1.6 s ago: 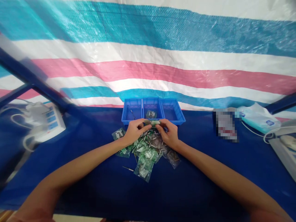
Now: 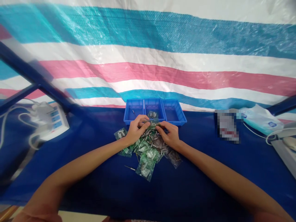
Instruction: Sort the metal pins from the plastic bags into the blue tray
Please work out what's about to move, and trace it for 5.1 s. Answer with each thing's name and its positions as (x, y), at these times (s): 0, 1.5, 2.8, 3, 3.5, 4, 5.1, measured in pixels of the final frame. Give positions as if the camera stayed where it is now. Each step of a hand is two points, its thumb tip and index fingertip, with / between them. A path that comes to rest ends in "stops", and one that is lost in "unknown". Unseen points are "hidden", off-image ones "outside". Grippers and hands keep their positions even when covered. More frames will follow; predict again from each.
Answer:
small green plastic bag: (153, 123) (154, 114) stops
thin metal pin: (130, 168) (130, 168) (153, 124) stops
left hand: (150, 123)/(149, 121) (147, 121)/(148, 123) (151, 125)/(149, 128) (152, 126)/(151, 126) (150, 125)/(150, 126) (150, 125)/(152, 124) (148, 123)/(150, 117)
right hand: (157, 127)/(157, 129) (135, 168)/(137, 170) (156, 126)/(154, 129) (156, 126)/(155, 130) (157, 127)/(156, 128) (156, 126)/(153, 128) (156, 127)/(157, 131)

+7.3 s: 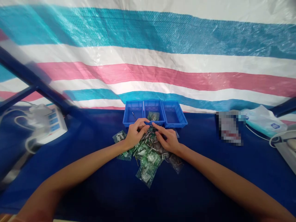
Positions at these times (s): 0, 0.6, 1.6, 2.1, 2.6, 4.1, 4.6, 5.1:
thin metal pin: (152, 126) (152, 127) (153, 127) (155, 129) (153, 130) (155, 131) (153, 131) (156, 131)
left hand: (149, 127)/(150, 122) (149, 126)/(149, 123) (153, 132)/(153, 126) (153, 130)/(152, 131) (150, 128)/(146, 138) (154, 132)/(149, 137) (152, 131)/(145, 139) (154, 133)/(152, 133)
right hand: (157, 133)/(153, 122) (157, 133)/(155, 120) (158, 129)/(156, 130) (159, 129)/(158, 134) (156, 132)/(154, 132) (158, 131)/(163, 141) (156, 133)/(154, 135) (159, 131)/(162, 140)

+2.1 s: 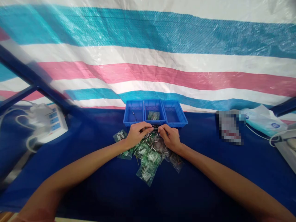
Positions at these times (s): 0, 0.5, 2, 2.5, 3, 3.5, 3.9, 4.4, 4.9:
left hand: (153, 129)/(152, 130) (150, 127)/(146, 137) (154, 131)/(149, 136) (152, 130)/(146, 138) (154, 132)/(152, 133) (152, 129)/(146, 137) (152, 130)/(146, 138) (152, 130)/(150, 134) (152, 129)/(151, 131)
right hand: (159, 128)/(158, 134) (156, 131)/(154, 131) (158, 130)/(164, 140) (156, 132)/(154, 134) (159, 130)/(162, 139) (157, 132)/(156, 135) (157, 132)/(155, 135) (157, 131)/(158, 136) (158, 131)/(157, 136)

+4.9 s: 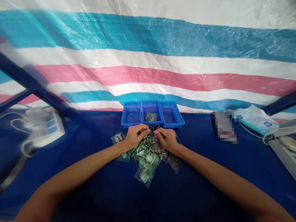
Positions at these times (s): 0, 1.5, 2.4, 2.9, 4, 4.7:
left hand: (150, 131)/(149, 132) (150, 130)/(147, 136) (152, 134)/(149, 134) (151, 133)/(149, 137) (150, 131)/(147, 138) (150, 132)/(145, 139)
right hand: (155, 132)/(155, 137) (155, 132)/(152, 132) (157, 131)/(156, 136) (156, 132)/(158, 140) (155, 132)/(153, 134) (155, 132)/(153, 131)

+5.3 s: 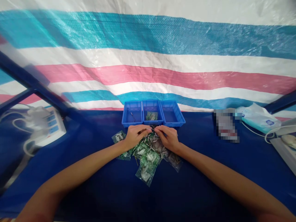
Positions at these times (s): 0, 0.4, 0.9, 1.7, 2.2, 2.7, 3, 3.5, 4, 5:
thin metal pin: (153, 129) (153, 128) (152, 128) (150, 129) (149, 122) (136, 115) stops
thin metal pin: hidden hidden hidden hidden hidden hidden hidden hidden (152, 137) (155, 127)
left hand: (151, 131)/(152, 130) (149, 129)/(152, 128) (146, 127)/(150, 128) (150, 130)/(153, 124) (146, 121)/(147, 122) (140, 114)/(140, 111) (146, 124)/(148, 124) (147, 123)/(148, 124) (146, 123)/(148, 124) (151, 127)/(151, 126)
right hand: (156, 130)/(153, 131) (156, 131)/(154, 134) (156, 131)/(156, 136) (154, 133)/(151, 132) (156, 129)/(153, 129) (154, 131)/(152, 132) (155, 130)/(152, 130) (153, 132)/(152, 134) (153, 140)/(153, 139) (158, 127)/(157, 129)

